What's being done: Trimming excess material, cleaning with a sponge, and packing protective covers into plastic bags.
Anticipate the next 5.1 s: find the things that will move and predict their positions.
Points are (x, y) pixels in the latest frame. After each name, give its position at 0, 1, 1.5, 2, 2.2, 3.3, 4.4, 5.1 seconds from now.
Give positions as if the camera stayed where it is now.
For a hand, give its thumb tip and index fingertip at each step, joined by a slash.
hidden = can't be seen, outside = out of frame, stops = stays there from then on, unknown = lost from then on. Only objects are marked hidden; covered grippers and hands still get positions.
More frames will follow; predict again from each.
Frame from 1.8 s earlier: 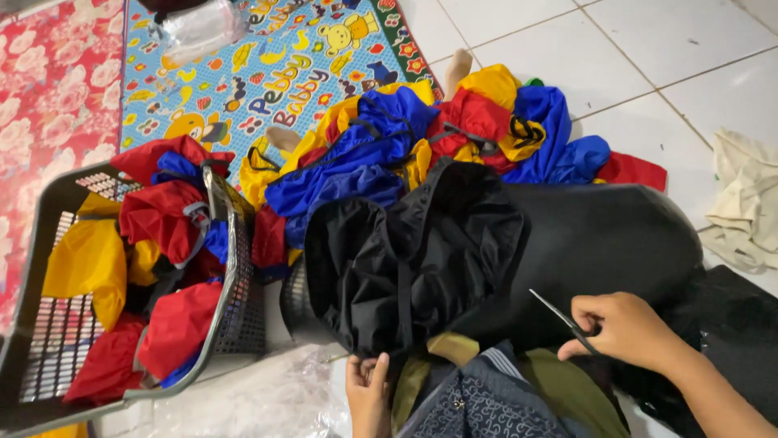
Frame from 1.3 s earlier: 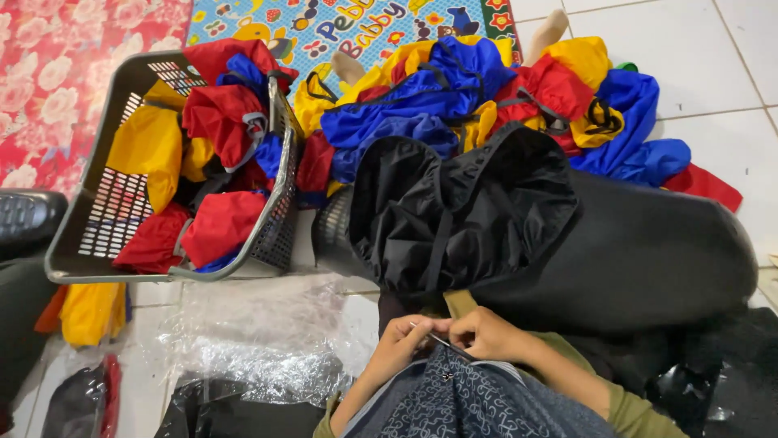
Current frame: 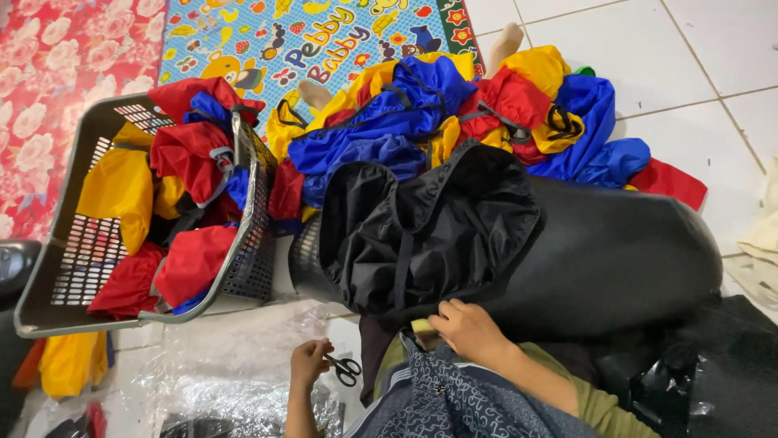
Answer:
black fabric cover: (428, 231) (429, 221) (448, 180) (479, 182) (464, 220) (473, 232) (464, 233) (445, 261)
black-handled scissors: (342, 367) (356, 348) stops
long black padded seat: (511, 262) (511, 262) (511, 262) (511, 262) (511, 262) (482, 279) (467, 284) (448, 303)
left hand: (326, 339)/(332, 345) (294, 224)/(304, 211) (275, 262)/(267, 235) (248, 263)/(241, 245) (298, 288)/(290, 297) (284, 271)/(283, 281) (261, 319)/(260, 327) (248, 344)/(256, 337)
right hand: (446, 328)/(442, 327) (563, 178)/(566, 169) (714, 194)/(679, 184) unknown

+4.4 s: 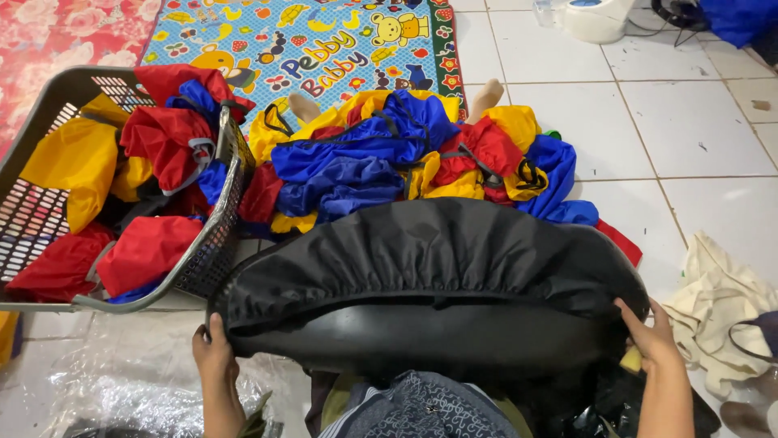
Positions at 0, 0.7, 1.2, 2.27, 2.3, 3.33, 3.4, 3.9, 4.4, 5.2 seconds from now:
black fabric cover: (432, 255) (411, 279) (424, 273) (424, 273) (424, 273) (428, 265) (429, 263) (431, 257) (415, 258) (405, 254)
yellow sponge: (632, 359) (632, 359) (632, 359) (593, 343) (607, 335) (634, 299) (655, 290) (650, 246) (573, 235) (406, 277)
long black padded seat: (428, 304) (408, 318) (413, 289) stops
left hand: (211, 313)/(206, 323) (192, 338)/(201, 332) (160, 346)/(127, 349) (407, 370)/(406, 320) (407, 370)/(407, 320) (431, 320)/(436, 303) (430, 318)/(436, 300) (450, 319)/(453, 293) (447, 311)/(452, 295) (424, 301)/(425, 289)
right hand: (619, 299)/(642, 298) (603, 320)/(625, 309) (611, 329)/(640, 319) (543, 367)/(564, 302) (561, 363)/(579, 307) (609, 308)/(617, 308) (626, 299)/(642, 304) (621, 264)/(635, 258) (562, 244)/(575, 233) (433, 281)/(428, 258)

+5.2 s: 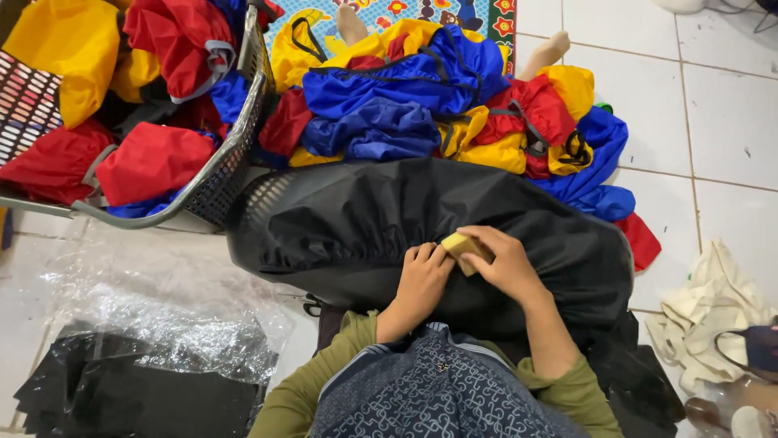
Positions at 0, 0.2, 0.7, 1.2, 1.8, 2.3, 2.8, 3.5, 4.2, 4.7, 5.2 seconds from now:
black fabric cover: (438, 217) (429, 216) (430, 219) (433, 222) (433, 218) (452, 221) (449, 214) (447, 217) (442, 214) (456, 221) (467, 239)
yellow sponge: (462, 249) (555, 198) (511, 224) (502, 223) (420, 260) (378, 252) (359, 246) (383, 136) (311, 232) (311, 237) (327, 223)
left hand: (451, 267)/(453, 256) (448, 278)/(447, 266) (236, 246)/(246, 254) (393, 272)/(375, 246) (429, 286)/(419, 253) (421, 285)/(416, 255) (418, 281)/(414, 245) (419, 278)/(414, 241) (422, 281)/(410, 254) (413, 293)/(414, 248) (429, 308)/(429, 281)
right hand: (467, 251)/(468, 226) (547, 204)/(564, 180) (512, 221)/(525, 210) (492, 234)/(518, 215) (426, 260)/(422, 241) (382, 247)/(375, 225) (364, 240)/(340, 221) (377, 148)/(381, 134) (318, 224)/(316, 204) (300, 256)/(298, 197) (317, 227)/(314, 205)

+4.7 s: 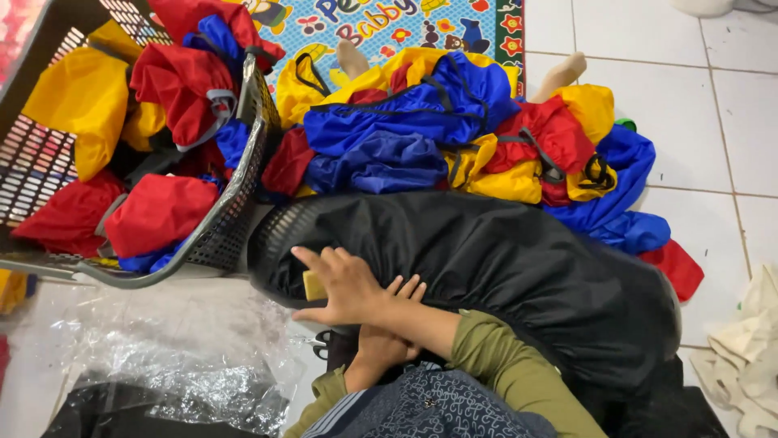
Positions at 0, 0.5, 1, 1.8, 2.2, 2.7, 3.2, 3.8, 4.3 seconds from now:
black fabric cover: (468, 258) (477, 290) (517, 193) (479, 283) (465, 278) (461, 282) (456, 278) (437, 279) (431, 277)
yellow sponge: (315, 285) (326, 279) outside (745, 411) (607, 332) (608, 308) (558, 271) (540, 238) (485, 225)
left hand: (426, 336)/(424, 289) (440, 363)/(438, 334) (261, 331)/(302, 282) (412, 335)/(364, 330) (497, 366)/(515, 340) (497, 366)/(511, 346) (498, 365)/(508, 344) (484, 365)/(485, 339) (437, 349)/(437, 319)
right hand: (304, 307)/(300, 245) (315, 285)/(312, 261) outside (759, 417)/outside (610, 348)/(626, 334) (608, 323)/(624, 316) (559, 288)/(572, 266) (526, 255)/(542, 225) (481, 245)/(485, 220)

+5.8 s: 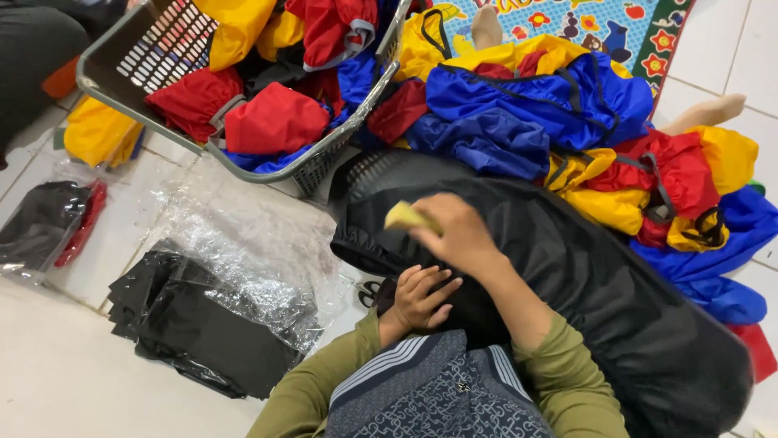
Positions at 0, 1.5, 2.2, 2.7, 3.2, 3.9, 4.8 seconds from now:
black fabric cover: (523, 262) (533, 268) (550, 284) (508, 261) (512, 260) (499, 261) (500, 256)
yellow sponge: (408, 219) (675, 355) outside (593, 325) (592, 326) (656, 322) (559, 306)
left hand: (452, 309)/(459, 285) (449, 306)/(455, 279) (595, 382)/(616, 386) (575, 383)/(575, 384) (554, 356)/(569, 342) (544, 346)/(554, 319) (502, 317)/(501, 301)
right hand: (422, 230)/(421, 211) (675, 373)/(686, 367) outside/(656, 429) (598, 338)/(611, 330) (603, 329)/(607, 312) (639, 327)/(663, 329) (556, 306)/(572, 308)

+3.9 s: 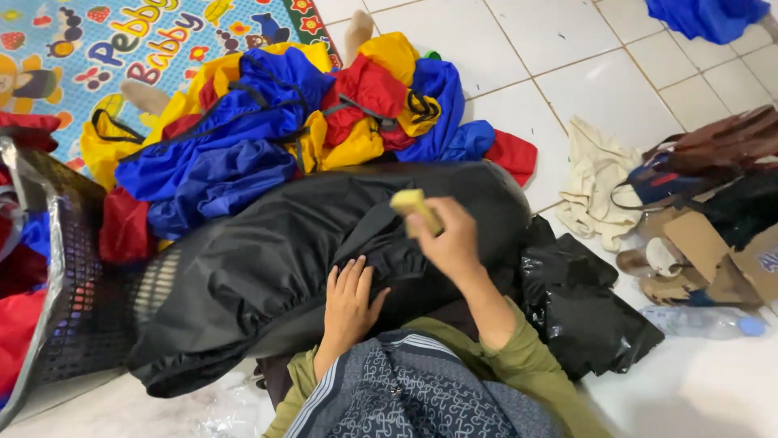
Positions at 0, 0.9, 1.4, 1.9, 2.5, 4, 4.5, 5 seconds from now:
black fabric cover: (298, 268) (275, 272) (292, 277) (317, 250) (317, 258) (325, 249) (323, 265) (333, 268)
yellow sponge: (415, 209) (356, 259) (353, 263) (360, 263) (240, 215) (261, 266) (419, 218) (454, 271)
left hand: (386, 288)/(371, 266) (323, 309)/(305, 303) (134, 386)/(130, 390) (348, 298)/(326, 281) (348, 300)/(326, 276) (348, 297)/(329, 279) (347, 299)/(327, 275) (383, 308)/(378, 278)
right hand: (410, 221)/(421, 209) (353, 262)/(365, 251) (354, 270)/(359, 257) (362, 267)/(356, 255) (240, 226)/(255, 223) (264, 272)/(279, 262) (423, 224)/(414, 207) (429, 272)/(449, 241)

